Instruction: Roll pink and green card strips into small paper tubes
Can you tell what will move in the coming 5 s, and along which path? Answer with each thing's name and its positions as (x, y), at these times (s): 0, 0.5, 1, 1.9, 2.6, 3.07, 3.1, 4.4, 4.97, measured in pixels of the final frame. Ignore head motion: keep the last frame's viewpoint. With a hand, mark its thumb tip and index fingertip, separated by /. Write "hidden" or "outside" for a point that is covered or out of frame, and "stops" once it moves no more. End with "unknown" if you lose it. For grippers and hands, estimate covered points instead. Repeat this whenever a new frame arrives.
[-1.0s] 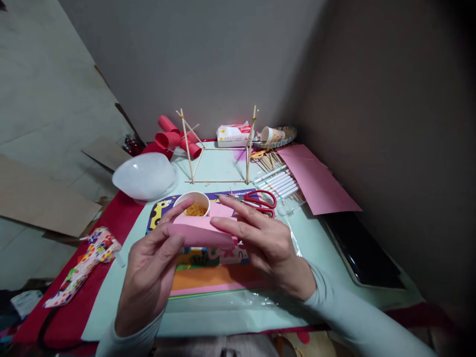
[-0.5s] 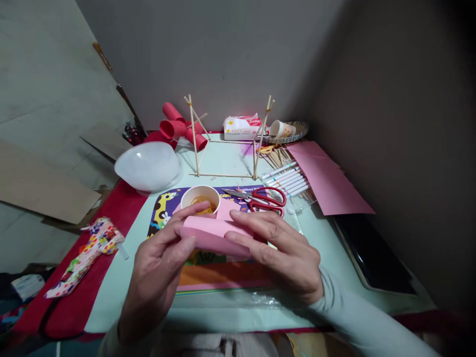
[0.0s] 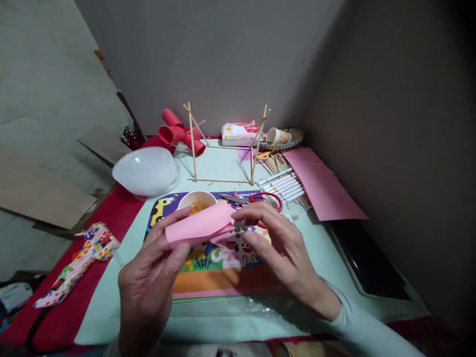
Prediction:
small pink card strip: (202, 224) (217, 235) (187, 251) (184, 247) (190, 240) (189, 249) (189, 249) (222, 257) (209, 255)
left hand: (188, 240)/(198, 235) (197, 247)/(209, 244) (170, 259)/(179, 242) (173, 243)/(171, 239) (174, 243)/(174, 237) (155, 270)/(160, 289) (155, 269)/(163, 287) (213, 289)/(197, 235) (192, 274)/(193, 237)
right hand: (243, 232)/(235, 226) (235, 239)/(239, 213) (206, 254)/(208, 243) (204, 261)/(204, 245) (207, 248)/(213, 235) (217, 257)/(221, 229) (215, 254)/(218, 226) (201, 278)/(212, 240) (191, 272)/(228, 210)

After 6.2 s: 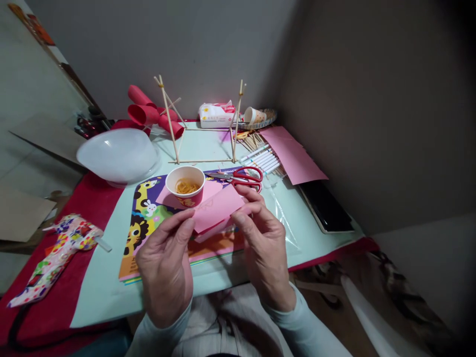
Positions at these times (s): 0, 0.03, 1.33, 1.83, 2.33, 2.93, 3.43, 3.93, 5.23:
small pink card strip: (219, 212) (219, 212) (205, 209) (201, 212) (194, 217) (182, 215) (167, 262) (162, 265) outside
left hand: (193, 216)/(187, 211) (194, 215)/(187, 211) (189, 221)/(171, 207) (176, 219)/(156, 206) (171, 232)/(163, 229) (161, 228)/(153, 226) (131, 275)/(122, 282) (120, 283)/(127, 288) outside
right hand: (231, 210)/(234, 223) (232, 210)/(235, 222) (218, 214)/(224, 213) (220, 212)/(221, 219) (215, 216)/(215, 224) (206, 222)/(205, 227) (204, 284)/(185, 289) (184, 279)/(183, 291) (36, 288)/(57, 275)

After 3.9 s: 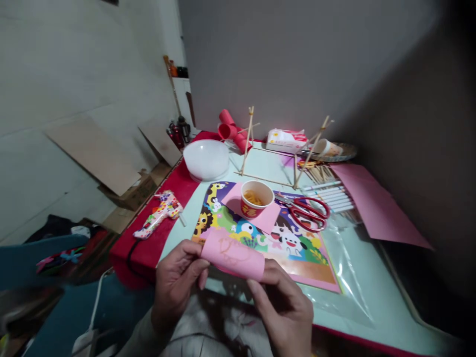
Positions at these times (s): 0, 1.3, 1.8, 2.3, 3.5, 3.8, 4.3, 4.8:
small pink card strip: (233, 255) (95, 233) (56, 231) (87, 207) (238, 212) (238, 216) (241, 210) hidden
floral hot glue gun: (161, 211) (161, 211) (162, 206) (208, 197) (287, 200) (284, 198) (284, 201) (275, 195)
left hand: (205, 253)/(205, 260) (66, 252)/(64, 253) (35, 247)/(28, 249) (63, 217)/(60, 215) (237, 195)/(228, 205) (235, 196)/(227, 209) (233, 198)/(224, 212) unknown
right hand: (248, 277)/(248, 286) (159, 231)/(163, 228) (128, 228)/(138, 240) (196, 234)/(210, 217) (271, 211)/(269, 216) (277, 209)/(266, 219) (283, 215)/(283, 226) (285, 217)/(281, 219)

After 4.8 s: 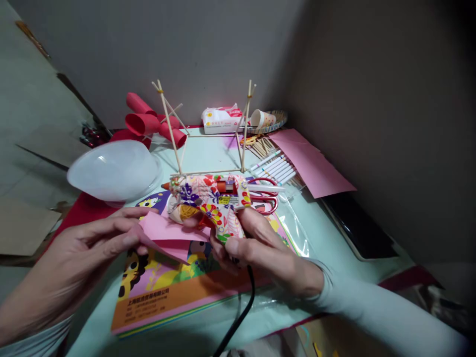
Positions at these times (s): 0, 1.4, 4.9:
small pink card strip: hidden (161, 233) (148, 226)
floral hot glue gun: (212, 200) (209, 211) (206, 261)
right hand: (218, 244)/(219, 242) (239, 234)/(223, 244) (217, 291)/(186, 253)

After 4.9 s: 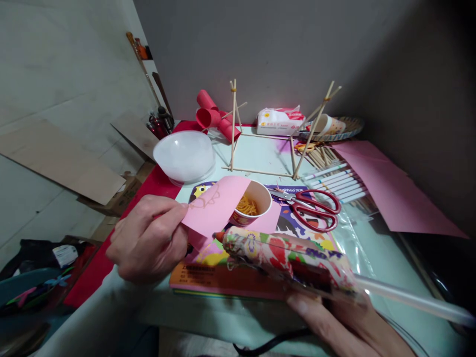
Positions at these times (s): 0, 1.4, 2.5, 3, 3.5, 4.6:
small pink card strip: (215, 208) (212, 208) (202, 200) (200, 226) (196, 267) (193, 239)
floral hot glue gun: (283, 258) (280, 253) (305, 216) (258, 189) (244, 194) (284, 227)
left hand: (177, 219)/(192, 214) (177, 218)/(189, 213) (168, 210)/(181, 203) unknown
right hand: (282, 289)/(253, 244) (279, 291)/(255, 246) (276, 250)/(272, 246) (229, 209)/(234, 195) (201, 245)/(230, 214) (290, 264)/(287, 290)

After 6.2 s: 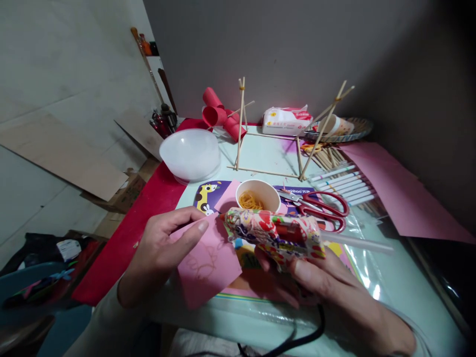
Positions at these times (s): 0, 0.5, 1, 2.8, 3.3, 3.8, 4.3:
small pink card strip: (207, 261) (207, 263) (207, 260) (196, 253) (197, 251) (200, 251) (185, 293)
floral hot glue gun: hidden (272, 234) (272, 233) (289, 214) (311, 206) (327, 197) (316, 201)
left hand: (207, 221)/(207, 237) (207, 222)/(208, 237) (207, 221)/(210, 234) (199, 212)/(196, 218) (200, 213)/(196, 215) (203, 216)/(201, 216) (191, 231)/(196, 232)

